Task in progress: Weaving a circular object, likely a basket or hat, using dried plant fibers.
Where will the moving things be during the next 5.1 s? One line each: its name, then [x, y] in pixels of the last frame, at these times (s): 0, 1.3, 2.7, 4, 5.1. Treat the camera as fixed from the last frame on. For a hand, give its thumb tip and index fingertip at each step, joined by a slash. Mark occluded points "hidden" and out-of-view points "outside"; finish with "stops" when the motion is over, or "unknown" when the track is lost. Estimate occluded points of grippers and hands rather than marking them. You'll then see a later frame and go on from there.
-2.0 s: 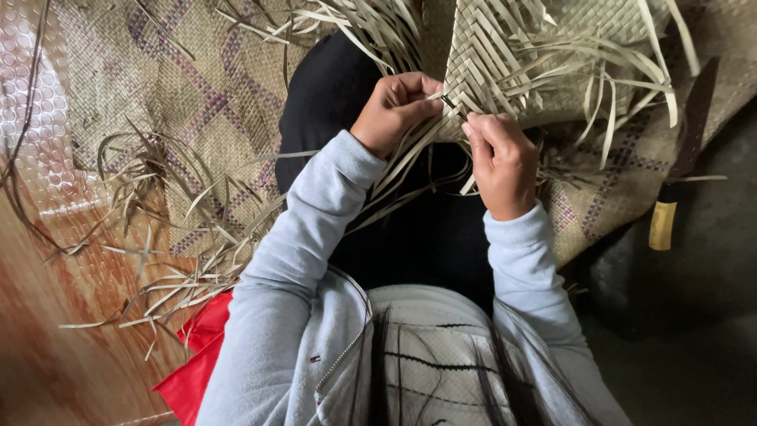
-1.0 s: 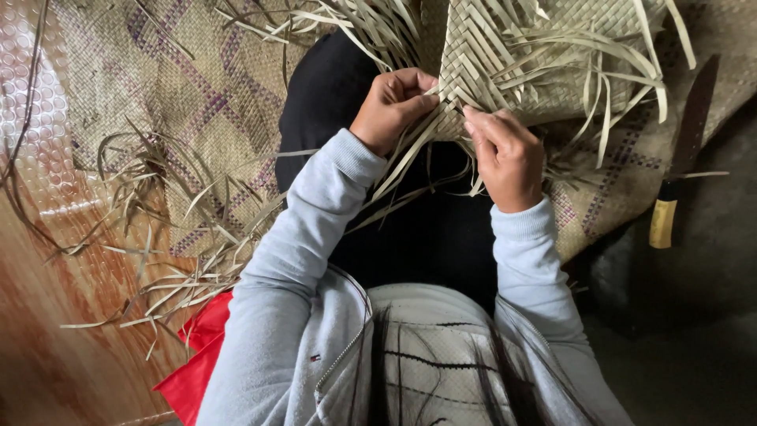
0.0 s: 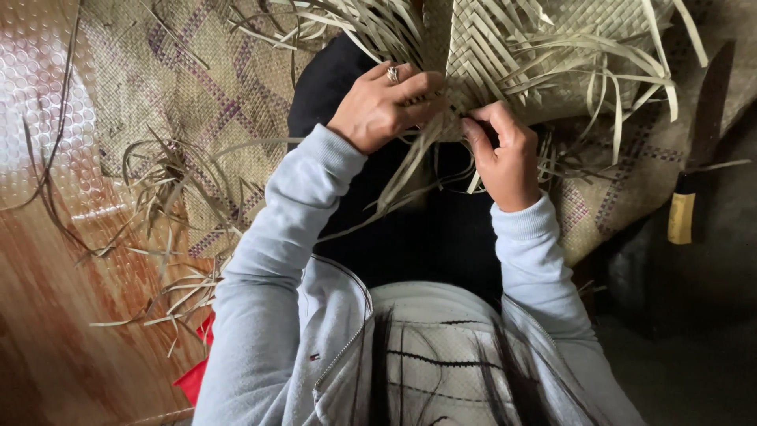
partly woven straw basket: [523, 57] [522, 48] [539, 25] [557, 29] [567, 38]
left hand: [428, 110]/[447, 99] [431, 112]/[430, 108] [445, 111]/[451, 102] [481, 125]/[489, 93] [512, 113]/[509, 110]
right hand: [464, 124]/[475, 121] [452, 90]/[451, 91] [467, 99]/[461, 99] [488, 114]/[487, 110] [667, 149]/[736, 104]

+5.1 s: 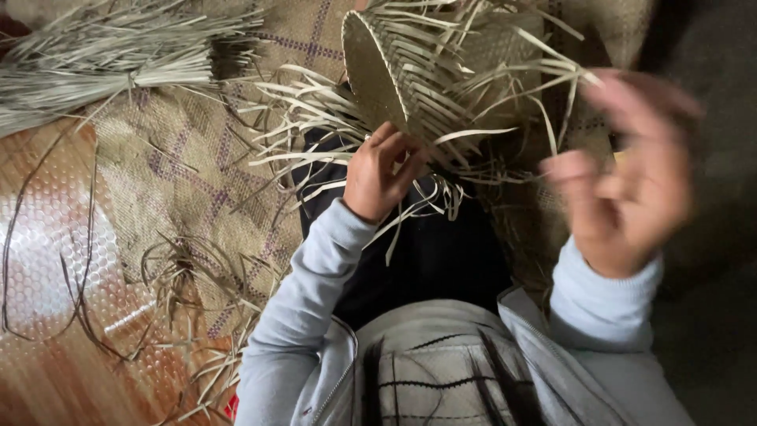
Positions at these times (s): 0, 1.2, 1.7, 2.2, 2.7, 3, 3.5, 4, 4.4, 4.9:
partly woven straw basket: [444, 80] [454, 75] [461, 91] [459, 96] [452, 94] [457, 95] [458, 98] [456, 98] [459, 100] [463, 100]
small black-handled awl: hidden hidden hidden [442, 194] [445, 169] [444, 168] [442, 163] stops
left hand: [424, 155]/[420, 153] [432, 165]/[435, 154] [433, 199]/[438, 187] [413, 208]/[417, 201] [405, 155]/[404, 154] [403, 148]/[402, 146] [405, 150]/[406, 146] [403, 148]/[402, 144] [406, 152]/[402, 143] [414, 153]/[404, 138]
right hand: [519, 173]/[544, 128] [447, 164]/[450, 165] [441, 194]/[446, 198] [440, 206]/[443, 211] [436, 180]/[448, 159] [437, 174]/[440, 160] [439, 169]/[435, 157] [441, 165]/[431, 154] [444, 167]/[432, 155] [449, 172]/[436, 157]

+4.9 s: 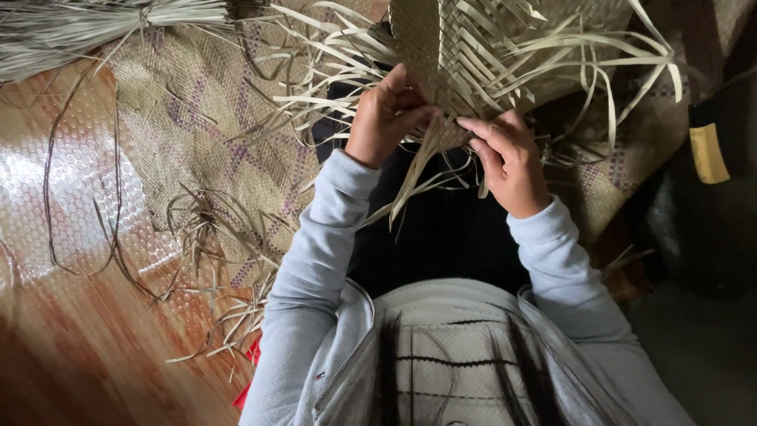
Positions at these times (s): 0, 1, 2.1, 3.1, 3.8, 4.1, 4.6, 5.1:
partly woven straw basket: [499, 54] [499, 56] [497, 58] [445, 40] [436, 39] [439, 41] [434, 28] [430, 24]
small black-handled awl: [464, 128] hidden hidden [500, 177] [471, 166] [407, 157] [435, 120] [435, 134]
left hand: [436, 116]/[425, 98] [437, 105]/[429, 73] [446, 119]/[437, 120] [381, 89]/[380, 92] [385, 96]/[380, 87] [379, 93]/[385, 99] [381, 106]/[384, 105] [348, 72]/[351, 76]
right hand: [474, 141]/[460, 122] [483, 142]/[461, 124] [493, 167]/[463, 133] [505, 185]/[497, 168] [449, 154]/[457, 143] [386, 154]/[396, 151] [404, 123]/[405, 130] [416, 134]/[422, 134]

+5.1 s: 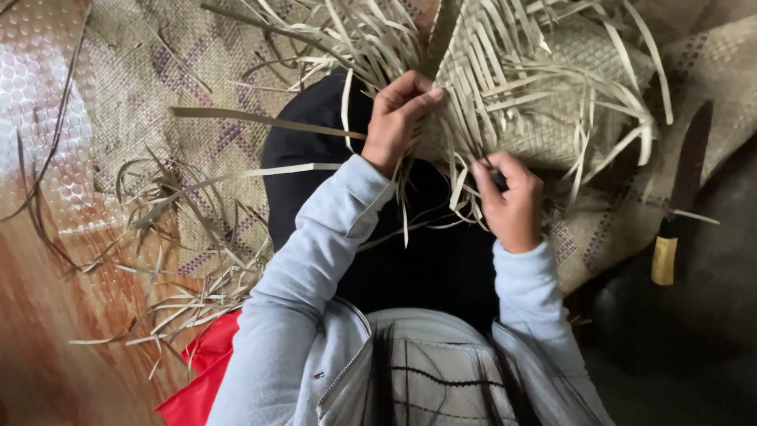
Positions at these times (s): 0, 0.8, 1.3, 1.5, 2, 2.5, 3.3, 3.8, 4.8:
small black-handled awl: [493, 173] [495, 150] hidden hidden hidden hidden hidden hidden hidden
left hand: [436, 96]/[436, 100] [472, 130]/[467, 115] [473, 145]/[475, 104] [472, 148]/[477, 99] [453, 140]/[451, 80] [453, 126]/[451, 99] [457, 124]/[459, 113] [455, 122]/[456, 121] [437, 123]/[435, 129]
right hand: [476, 168]/[482, 170] [464, 149]/[470, 152] [568, 184]/[579, 166] [471, 193]/[459, 167] [483, 168]/[474, 137] [482, 162]/[474, 134] [478, 152]/[472, 133] [482, 150]/[472, 134] [479, 148]/[480, 139]

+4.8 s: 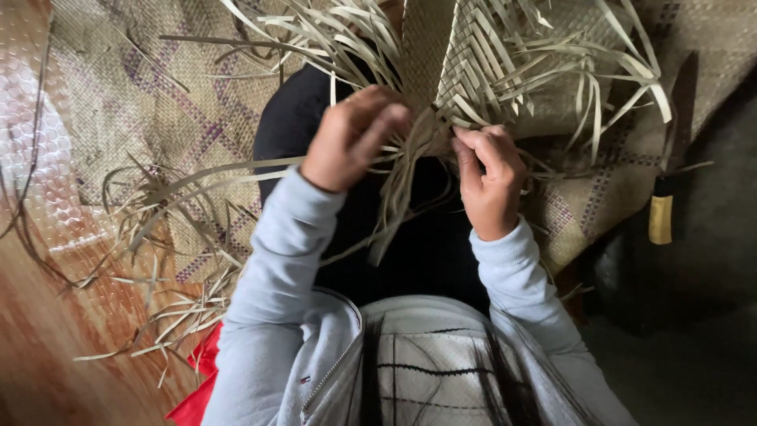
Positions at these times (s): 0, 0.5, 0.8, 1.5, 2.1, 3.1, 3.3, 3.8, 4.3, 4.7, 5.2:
partly woven straw basket: [503, 66] [513, 69] [519, 71] [511, 70] [508, 70] [505, 70] [505, 70] [509, 70] [511, 68] [508, 66] [527, 66]
left hand: [406, 116]/[405, 122] [422, 147]/[426, 149] [415, 145]/[415, 148] [428, 117]/[434, 116] [428, 115]/[436, 114] [427, 113]/[434, 113] [430, 115]/[434, 115] [437, 122]/[435, 118] [461, 91]/[426, 121] [425, 119]/[423, 112] [446, 120]/[440, 105]
right hand: [454, 137]/[454, 128] [460, 140]/[458, 136] [464, 138]/[461, 131] [460, 143]/[460, 133] [459, 146]/[461, 137] [458, 145]/[461, 135] [457, 146]/[460, 136] [459, 146]/[461, 139] [460, 148]/[456, 139] [460, 152]/[458, 139] [464, 156]/[459, 140]

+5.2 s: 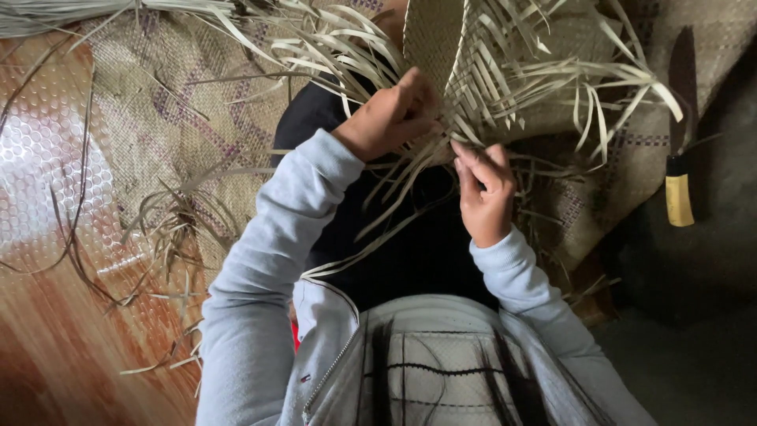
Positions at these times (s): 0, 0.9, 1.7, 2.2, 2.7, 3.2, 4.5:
partly woven straw basket: [509, 66] [501, 74] [501, 74] [493, 70] [492, 72] [492, 61] [494, 71]
small black-handled awl: hidden hidden [454, 170] [481, 189] [505, 204] [489, 160] [466, 132]
left hand: [437, 124]/[430, 111] [443, 138]/[421, 136] [447, 137]/[421, 143] [434, 108]/[433, 120] [438, 139]/[436, 126] [431, 111]/[428, 94] [446, 90]/[440, 107]
right hand: [456, 157]/[449, 142] [456, 169]/[448, 145] [458, 184]/[458, 162] [484, 200]/[482, 182] [492, 201]/[494, 191] [470, 157]/[480, 146] [450, 133]/[460, 141]

